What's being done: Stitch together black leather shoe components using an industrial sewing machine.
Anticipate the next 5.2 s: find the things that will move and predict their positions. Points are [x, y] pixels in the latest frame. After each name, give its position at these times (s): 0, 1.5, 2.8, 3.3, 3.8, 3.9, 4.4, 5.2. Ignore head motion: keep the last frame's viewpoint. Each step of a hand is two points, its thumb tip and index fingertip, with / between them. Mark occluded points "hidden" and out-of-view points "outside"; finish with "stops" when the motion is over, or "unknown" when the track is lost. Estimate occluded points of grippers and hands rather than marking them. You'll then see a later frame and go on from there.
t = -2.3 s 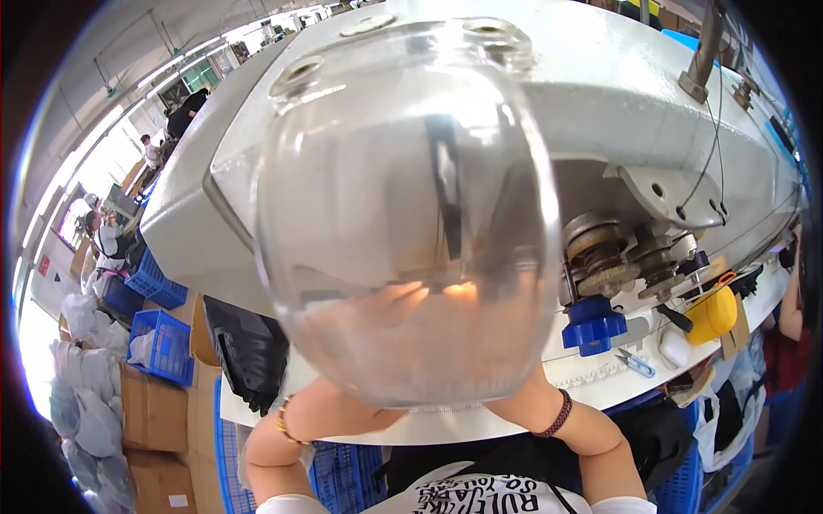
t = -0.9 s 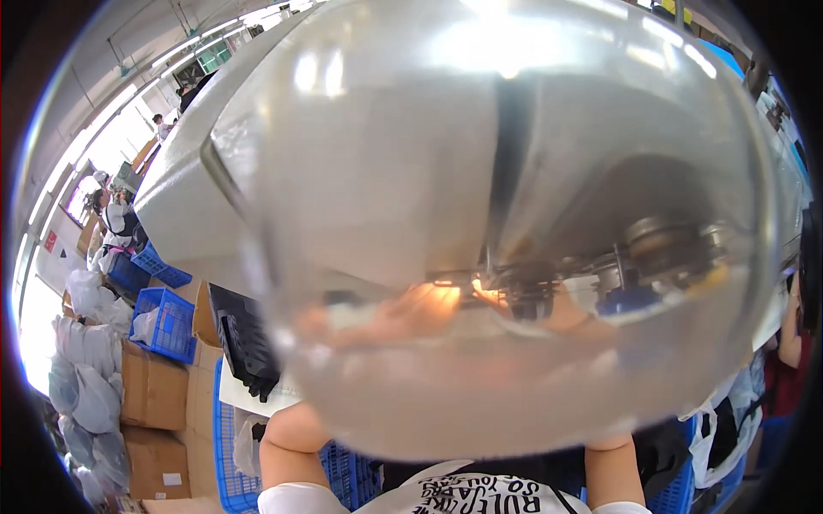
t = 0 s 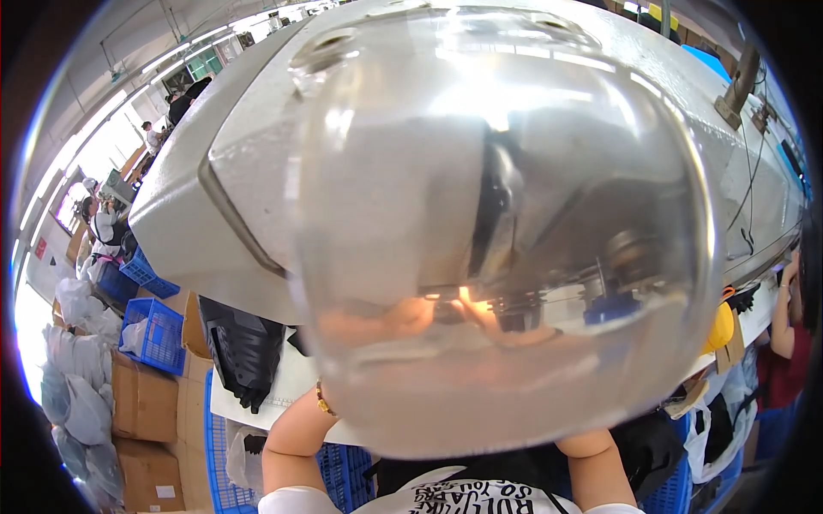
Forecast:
left hand: [421, 334]/[413, 343] [386, 351]/[395, 332] [431, 349]/[434, 326] [430, 380]/[433, 336] [462, 369]/[445, 345] [465, 369]/[454, 352] [432, 364]/[434, 349] [464, 360]/[473, 353]
right hand: [463, 334]/[472, 321] [453, 366]/[446, 342] [478, 349]/[469, 321] [488, 349]/[479, 334] [498, 318]/[504, 312] [500, 319]/[506, 314] [496, 324]/[490, 308] [495, 317]/[497, 298]

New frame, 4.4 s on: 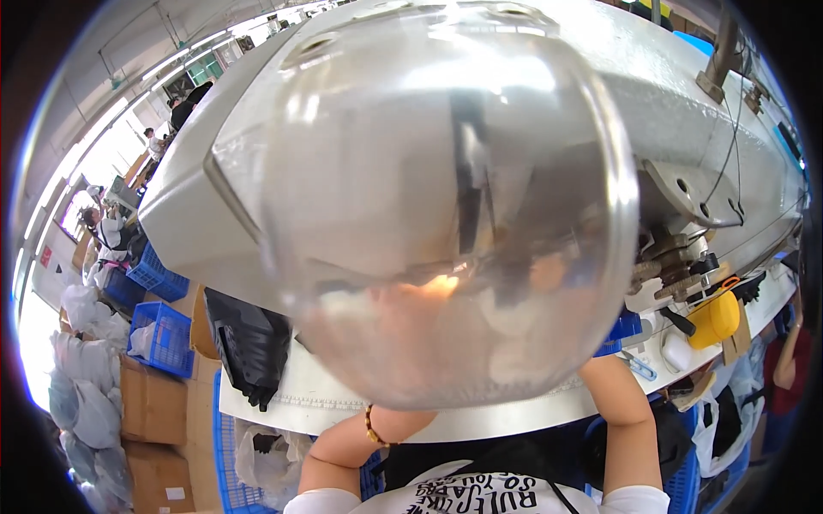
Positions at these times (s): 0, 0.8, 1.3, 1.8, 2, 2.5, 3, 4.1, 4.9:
black shoe upper: hidden hidden hidden hidden hidden hidden [481, 339] [467, 361] [467, 370]
left hand: [433, 358]/[434, 342] [465, 353]/[474, 345] [465, 348]/[463, 342] [442, 362]/[446, 347] [442, 355]/[444, 330] [456, 354]/[461, 331] [452, 351]/[463, 328] [442, 353]/[451, 329] [419, 330]/[416, 313]
right hand: [497, 317]/[490, 301] [496, 309]/[497, 290] [504, 308]/[517, 308] [494, 337]/[484, 321] [496, 341]/[485, 327] [496, 364]/[492, 356] [514, 341]/[511, 333] [480, 358]/[477, 351] [453, 368]/[450, 321]

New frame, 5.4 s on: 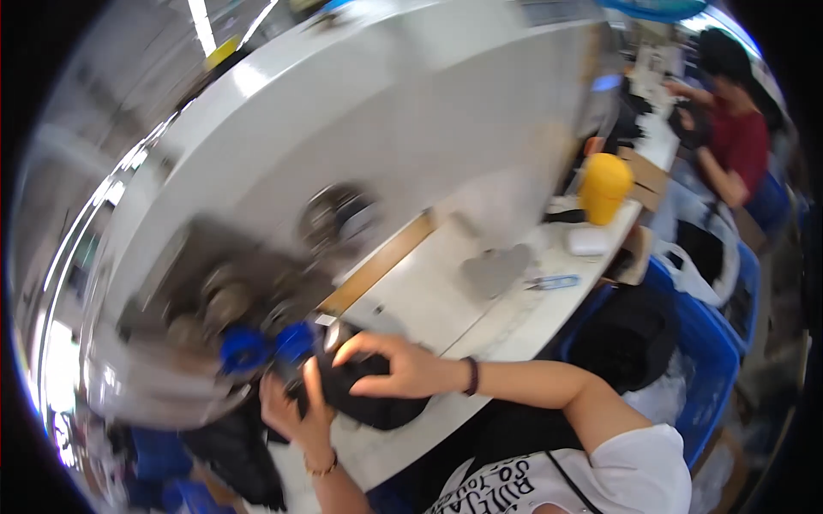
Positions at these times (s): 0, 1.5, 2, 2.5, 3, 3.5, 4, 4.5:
black shoe upper: [370, 385] [359, 386] [360, 386] [366, 389] [383, 390] [392, 389] hidden hidden
left hand: [305, 365]/[297, 368] [338, 411]/[335, 402] [338, 413]/[337, 406] [333, 410]/[337, 398] [323, 402]/[327, 390] [309, 389]/[317, 368] [308, 398]/[307, 371] [321, 393]/[317, 374]
right hand: [358, 391]/[340, 365] [373, 381]/[368, 358] [376, 383]/[375, 369] [373, 367]/[369, 355] [368, 356]/[356, 337] [364, 350]/[344, 340] [360, 333]/[355, 317] [373, 373]/[348, 359]

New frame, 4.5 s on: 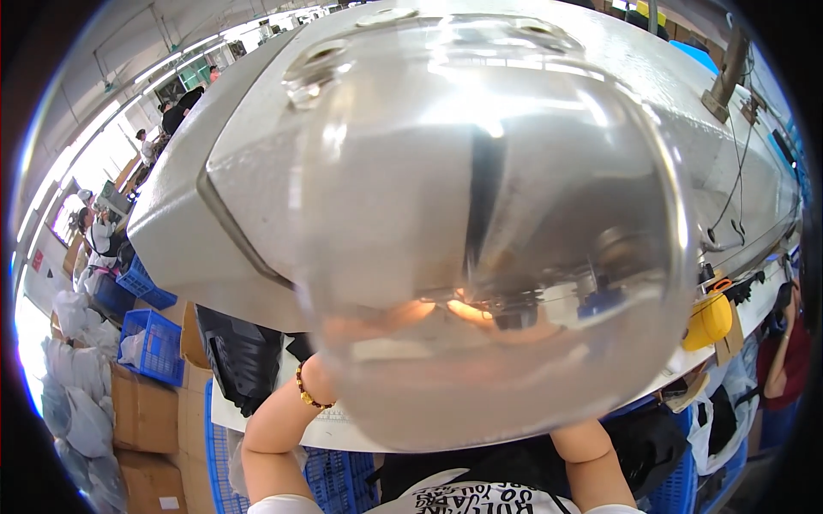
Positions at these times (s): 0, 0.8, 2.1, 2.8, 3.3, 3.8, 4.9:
black shoe upper: hidden hidden [602, 337] [542, 396] [517, 387] [510, 381] [541, 386]
left hand: [412, 351]/[424, 332] [425, 354]/[426, 350] [510, 427]/[525, 406] [502, 441]/[548, 371] [516, 413]/[548, 372] [498, 406]/[533, 366] [509, 414]/[548, 371]
right hand: [475, 361]/[465, 336] [487, 336]/[479, 310] [643, 389]/[657, 375] [588, 400]/[603, 398] [555, 393]/[561, 389] [554, 392]/[560, 387] [582, 384]/[593, 369]

